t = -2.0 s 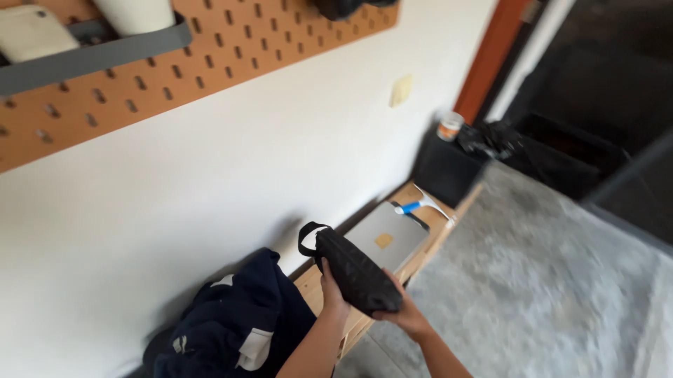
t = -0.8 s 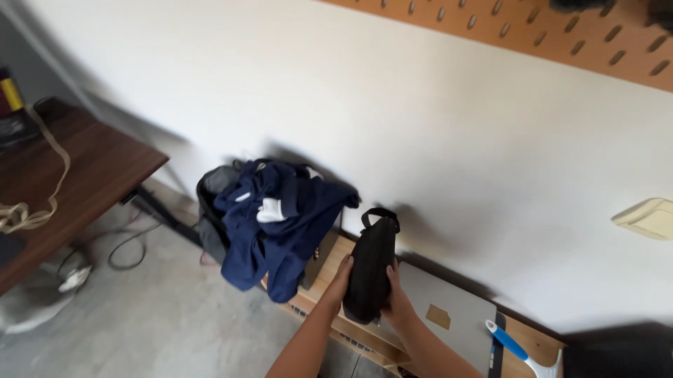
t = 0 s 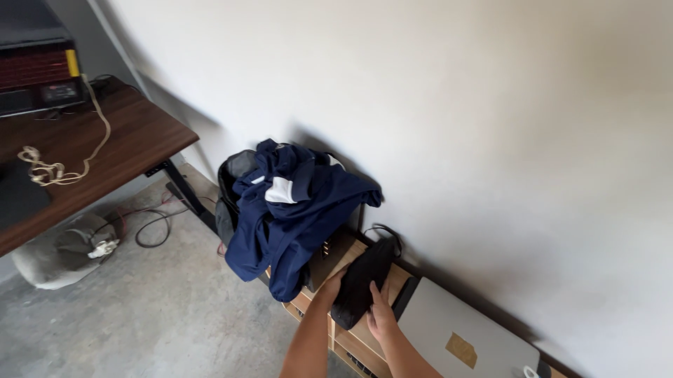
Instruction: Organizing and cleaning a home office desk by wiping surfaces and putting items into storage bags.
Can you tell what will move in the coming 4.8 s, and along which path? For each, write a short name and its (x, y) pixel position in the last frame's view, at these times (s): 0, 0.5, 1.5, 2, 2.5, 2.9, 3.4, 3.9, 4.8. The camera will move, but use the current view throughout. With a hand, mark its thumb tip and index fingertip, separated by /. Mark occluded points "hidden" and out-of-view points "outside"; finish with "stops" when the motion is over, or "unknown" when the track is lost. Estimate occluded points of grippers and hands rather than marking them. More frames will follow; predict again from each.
black zippered pouch: (364, 281) (366, 299) stops
left hand: (347, 265)/(351, 266) (340, 302)/(333, 277) unknown
right hand: (372, 281)/(384, 276) (344, 296)/(361, 270) unknown

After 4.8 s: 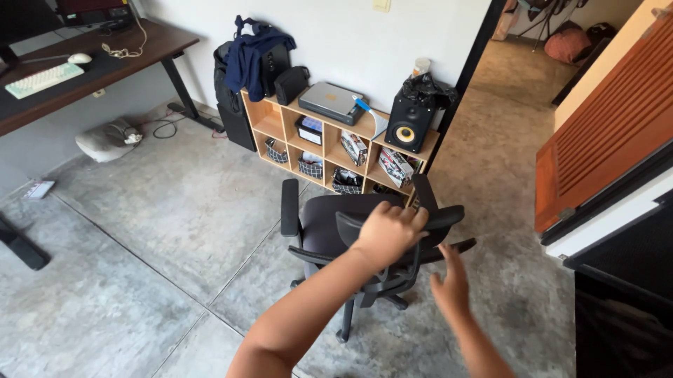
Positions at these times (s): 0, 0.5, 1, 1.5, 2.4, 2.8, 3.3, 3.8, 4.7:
black office chair: (363, 239) (402, 224) (402, 224) hidden hidden hidden hidden hidden hidden
beige wired earphones: (122, 50) (122, 50) (122, 50) (122, 50) (122, 50) (122, 50) (122, 50) (135, 51) (138, 55)
left hand: (421, 234)/(417, 216) (216, 226)/(187, 195) (103, 191)/(65, 167) (76, 112)/(45, 93) (94, 20)/(75, 1) (109, 15)/outside (132, 18)/(122, 4) (132, 24)/(126, 12) (128, 38)/(128, 34)
right hand: (433, 270)/(439, 244) (246, 241)/(248, 209) (158, 179)/(163, 151) (110, 113)/(110, 89) (113, 26)/(116, 11) (123, 8)/outside (141, 2)/(144, 2) (138, 5)/(140, 6) (149, 9)/(150, 12)

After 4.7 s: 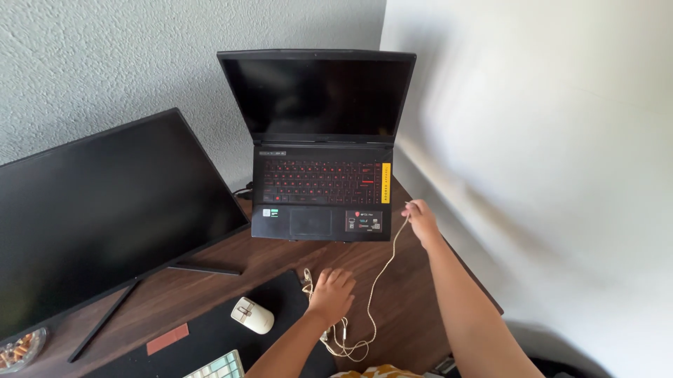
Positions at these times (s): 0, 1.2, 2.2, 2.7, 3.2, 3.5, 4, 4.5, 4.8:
beige wired earphones: (355, 331) outside outside (369, 344) (360, 347) (383, 332) (378, 334) (361, 347) (376, 333)
left hand: (353, 299)/(353, 281) (371, 332)/(379, 344) outside (346, 354)/(355, 366) (332, 344)/(336, 353) (343, 373)/(352, 377) (344, 370)/(355, 376) (331, 350)/(333, 367) (338, 373)/outside
right hand: (409, 203)/(406, 204) (424, 346)/(397, 370) (420, 344)/(402, 311) (445, 337)/(382, 308) (409, 366)/outside (383, 375)/(390, 303) (424, 361)/(367, 328) (400, 353)/outside outside/(367, 320)

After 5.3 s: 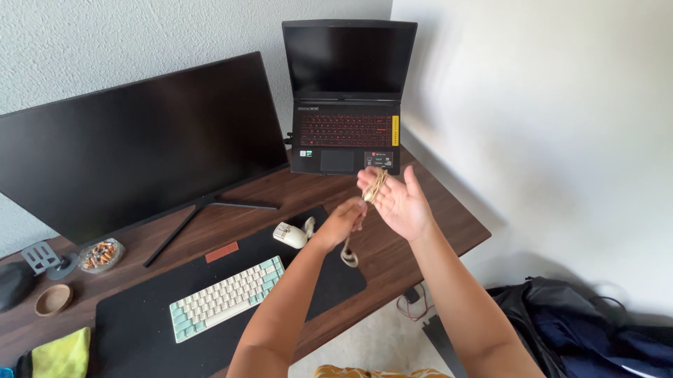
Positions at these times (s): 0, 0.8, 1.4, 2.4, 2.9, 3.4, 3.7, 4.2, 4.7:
beige wired earphones: (374, 186) (367, 214) (431, 234) outside outside outside outside outside outside
left hand: (360, 206)/(366, 211) (367, 190)/(374, 187) (431, 224)/(435, 227) outside outside outside outside outside outside
right hand: (410, 166)/(365, 172) (371, 192)/(374, 202) (440, 220)/(436, 229) outside outside outside outside outside outside

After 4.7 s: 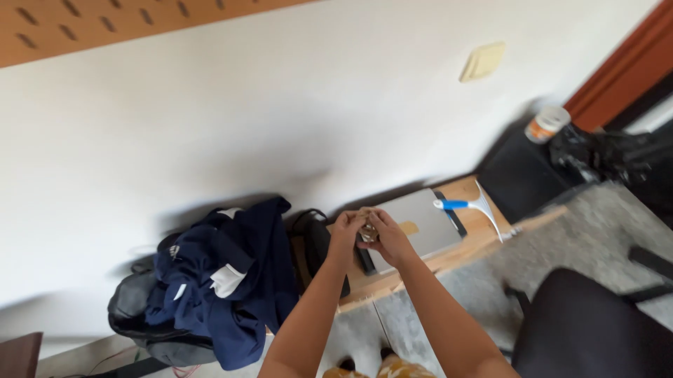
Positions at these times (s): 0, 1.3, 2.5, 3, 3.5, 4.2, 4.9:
black zippered pouch: (319, 250) (283, 290) outside outside outside outside outside
beige wired earphones: (367, 228) (303, 232) outside outside outside outside outside
left hand: (361, 220)/(362, 217) (252, 299)/(249, 307) outside outside outside outside outside
right hand: (371, 215)/(363, 213) (305, 221)/(299, 219) outside outside outside outside outside

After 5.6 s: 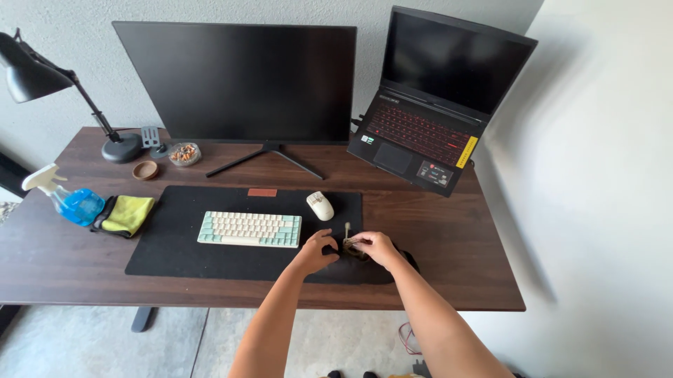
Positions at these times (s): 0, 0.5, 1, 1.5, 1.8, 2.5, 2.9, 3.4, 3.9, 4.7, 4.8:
black zippered pouch: (357, 265) (355, 259) (352, 260) (365, 256) (364, 254) (365, 258) (362, 260) (359, 262) (358, 260) (369, 241) (380, 235)
left hand: (338, 259)/(335, 249) (329, 254)/(328, 244) (328, 255)/(327, 245) (322, 265)/(319, 224) (323, 263)/(320, 223) (325, 255)/(328, 245) (328, 255)/(328, 244) (328, 253)/(328, 247) (324, 251)/(321, 246) (347, 254)/(337, 237) (357, 247)/(345, 225)
right hand: (354, 244)/(351, 239) (354, 257)/(353, 249) (351, 252)/(348, 248) (325, 254)/(321, 242) (322, 256)/(320, 246) (331, 239)/(334, 229) (353, 240)/(351, 229) (368, 240)/(364, 228) (403, 258)/(411, 252) (394, 254)/(402, 238) (406, 252)/(414, 235)

